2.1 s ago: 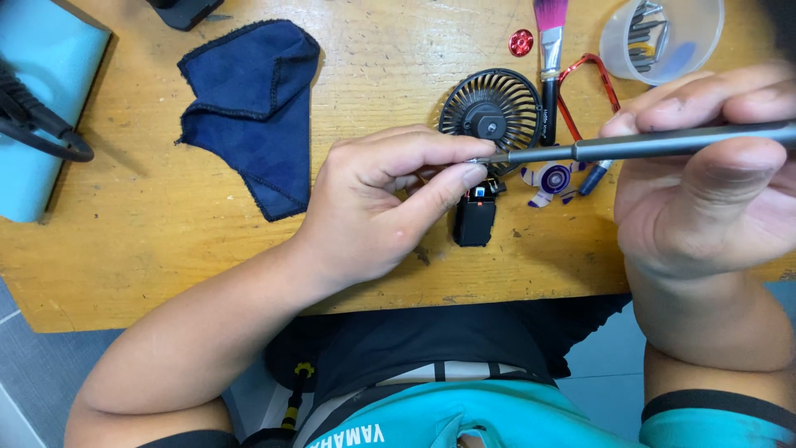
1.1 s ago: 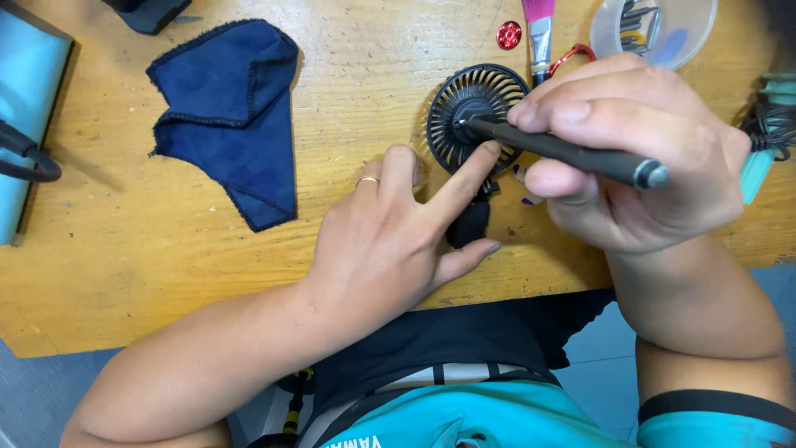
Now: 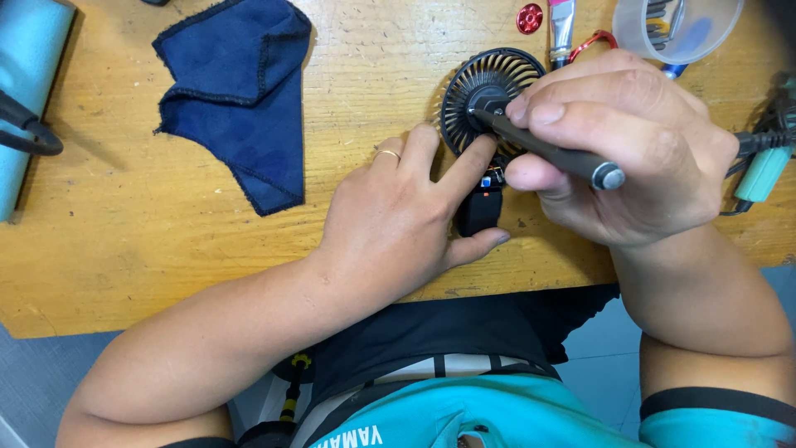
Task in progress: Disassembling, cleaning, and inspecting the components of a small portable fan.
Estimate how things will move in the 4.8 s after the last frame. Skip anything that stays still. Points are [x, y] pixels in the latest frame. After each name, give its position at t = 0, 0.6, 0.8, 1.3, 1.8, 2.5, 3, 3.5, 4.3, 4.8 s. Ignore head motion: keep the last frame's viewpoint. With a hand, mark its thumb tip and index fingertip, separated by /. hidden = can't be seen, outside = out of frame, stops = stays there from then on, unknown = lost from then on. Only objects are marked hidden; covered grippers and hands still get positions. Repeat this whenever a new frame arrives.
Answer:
dark grey precision screwdriver: [545, 146] [550, 132] [521, 122] [536, 114] [520, 138] [530, 108] [527, 108] [527, 128] [522, 120] [529, 117]
black fan body with motor and battery: [489, 137] [485, 137] [483, 138] [485, 136] [483, 152] [484, 125] [483, 124] [484, 121] [481, 127] [479, 132]
left hand: [490, 227]/[483, 134] [494, 227]/[481, 133] [492, 224]/[478, 135] [494, 224]/[481, 125] [500, 230]/[490, 126] [496, 224]/[479, 120] [496, 218]/[479, 114] [490, 217]/[486, 108] [490, 223]/[477, 115] [485, 223]/[474, 120]
right hand: [500, 169]/[544, 123] [501, 154]/[568, 100] [519, 123]/[504, 89] [490, 142]/[542, 88] [511, 158]/[484, 98] [528, 138]/[517, 44] [508, 128]/[507, 104] [484, 157]/[524, 124] [486, 145]/[542, 111] [482, 141]/[525, 100]

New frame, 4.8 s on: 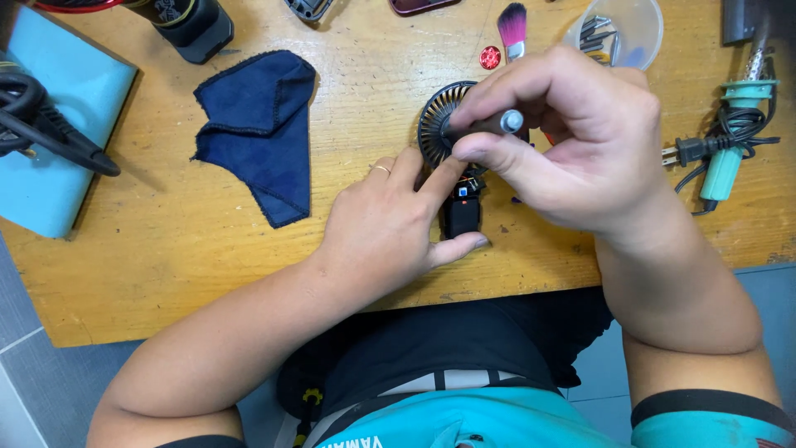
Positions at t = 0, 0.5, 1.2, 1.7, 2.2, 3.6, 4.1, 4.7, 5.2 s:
dark grey precision screwdriver: [488, 124] [482, 126] [478, 126] [481, 129] [603, 114] [500, 199] [491, 205] [486, 211] [483, 215]
black fan body with motor and battery: [463, 154] [463, 156] [461, 158] [460, 160] [459, 159] [450, 158] stops
left hand: [477, 233]/[458, 146] [477, 235]/[458, 146] [476, 234]/[454, 149] [474, 235]/[452, 153] [477, 236]/[451, 153] [457, 221]/[442, 167] stops
right hand: [455, 147]/[481, 111] [451, 142]/[481, 118] [446, 143]/[474, 116] [442, 144]/[480, 114] [644, 74]/[600, 92] [498, 207]/[477, 179] [496, 207]/[477, 184] [494, 203]/[474, 189] [495, 207]/[474, 191]

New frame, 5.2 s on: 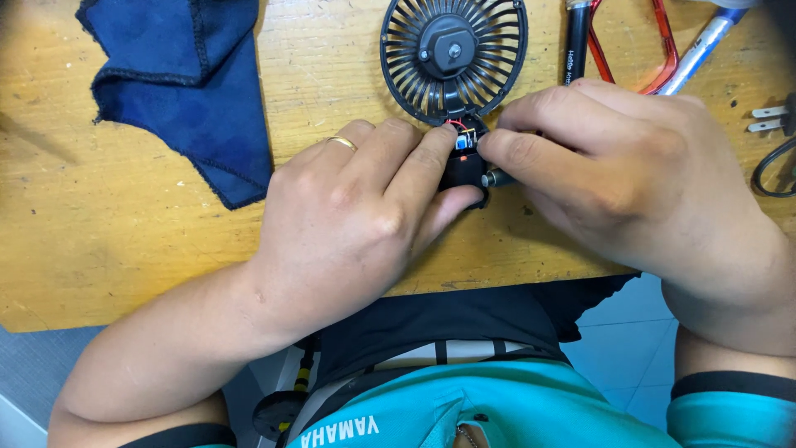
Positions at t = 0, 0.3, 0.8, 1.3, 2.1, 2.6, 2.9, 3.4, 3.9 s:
dark grey precision screwdriver: [502, 178] [497, 187] [518, 171] [512, 169] [546, 195] [577, 210] [597, 184] [603, 174] [572, 190]
black fan body with motor and battery: [456, 95] [457, 94] [456, 93] [464, 77] [497, 86] [506, 90] [509, 76] [473, 68] [437, 84]
left hand: [462, 188]/[447, 116] [459, 184]/[446, 118] [455, 184]/[445, 114] [445, 175]/[416, 136] [433, 188]/[448, 93] [427, 182]/[457, 90] [447, 205]/[453, 92] [456, 203]/[413, 62] [451, 177]/[471, 131]
right hand: [522, 165]/[494, 142] [512, 159]/[485, 137] [526, 171]/[489, 126] [529, 156]/[477, 113] [521, 177]/[491, 144] [499, 176]/[505, 141] [517, 165]/[511, 134] [512, 147]/[530, 115] [483, 165]/[503, 150]

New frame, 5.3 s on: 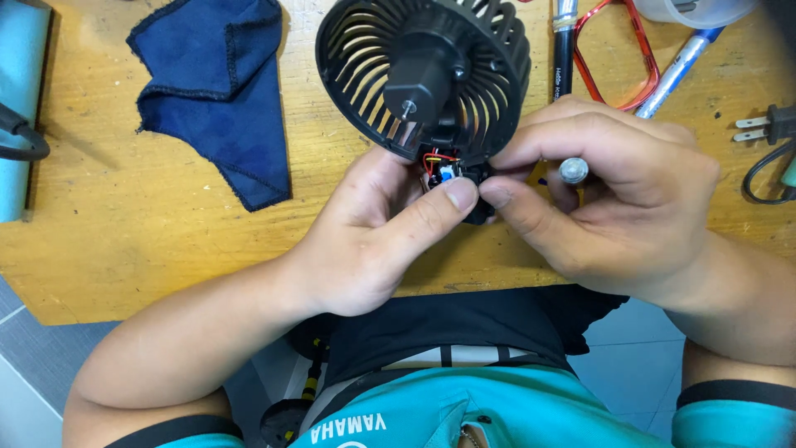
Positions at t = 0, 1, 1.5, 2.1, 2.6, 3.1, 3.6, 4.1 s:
dark grey precision screwdriver: [573, 172] [582, 146] [578, 166] [576, 174] [573, 169] [547, 164] [724, 52] [780, 70]
black fan body with motor and battery: [435, 118] [460, 128] [461, 111] [464, 106] [468, 107] [456, 93] [454, 87] [470, 92]
left hand: [460, 201]/[484, 157] [473, 199]/[488, 175] [436, 160]/[477, 145] [439, 169]/[481, 153] [434, 165]/[475, 153] [436, 163]/[475, 143] [458, 187]/[471, 140] [450, 184]/[451, 146]
right hand: [487, 194]/[507, 162] [503, 175]/[524, 138] [503, 163]/[550, 146] [501, 166]/[551, 150] [505, 162]/[550, 149] [490, 141]/[524, 126] [669, 30]/outside [748, 75]/[772, 11]

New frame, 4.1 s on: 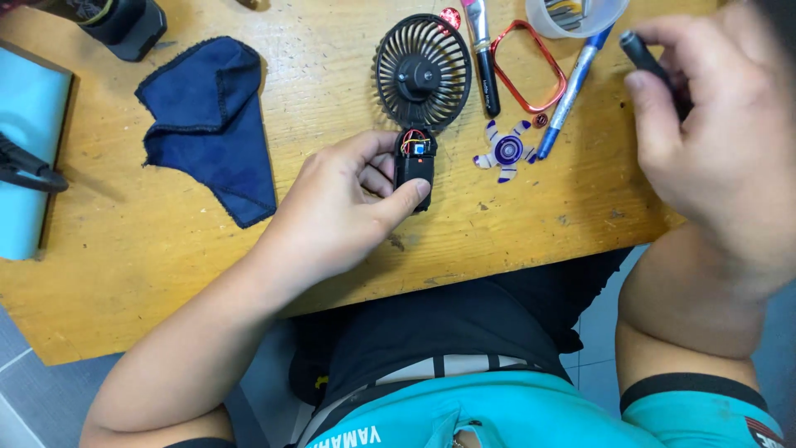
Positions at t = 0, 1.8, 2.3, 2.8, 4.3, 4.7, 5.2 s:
dark grey precision screwdriver: [653, 68] hidden hidden [637, 117] stops
black fan cover with spiral grille: hidden outside [381, 47] [378, 110] [374, 203] [351, 220] [385, 208]
navy blue cloth: [211, 122] [211, 122] [211, 122] [211, 122] [331, 312] [355, 304] [379, 309]
left hand: [416, 189]/[415, 158] outside [276, 55]/[362, 21] [406, 215]/[407, 145] [375, 329]/[357, 292] [371, 287]/[359, 261] [381, 282]/[384, 270]

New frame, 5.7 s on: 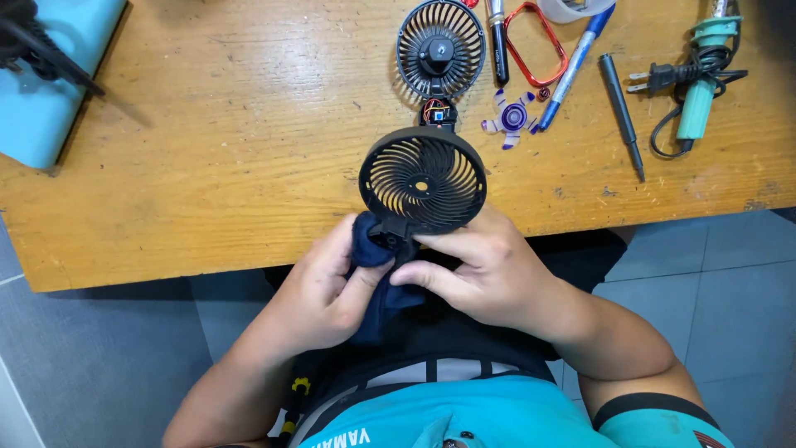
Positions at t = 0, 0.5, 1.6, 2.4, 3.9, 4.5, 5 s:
black fan cover with spiral grille: [417, 197] [442, 231] [383, 239] [321, 123] stops
navy blue cloth: [376, 261] [374, 210] [325, 208] [212, 265] [485, 228] [468, 207] [497, 225]
clear and purple fan propeller: [512, 117] [512, 117] [512, 117] [514, 135] [501, 238] [508, 229] [523, 221]
left hand: [386, 257]/[402, 236] [405, 239]/[402, 198] [343, 213]/[338, 192] [67, 310]/[150, 250] [464, 254]/[486, 224] [446, 234]/[454, 209] [465, 250]/[472, 231]
right hand: [399, 281]/[397, 241] [441, 246]/[425, 214] [445, 301]/[439, 274] [507, 149]/[527, 119] [502, 260]/[543, 243] [522, 247]/[570, 214] [518, 244]/[553, 212]

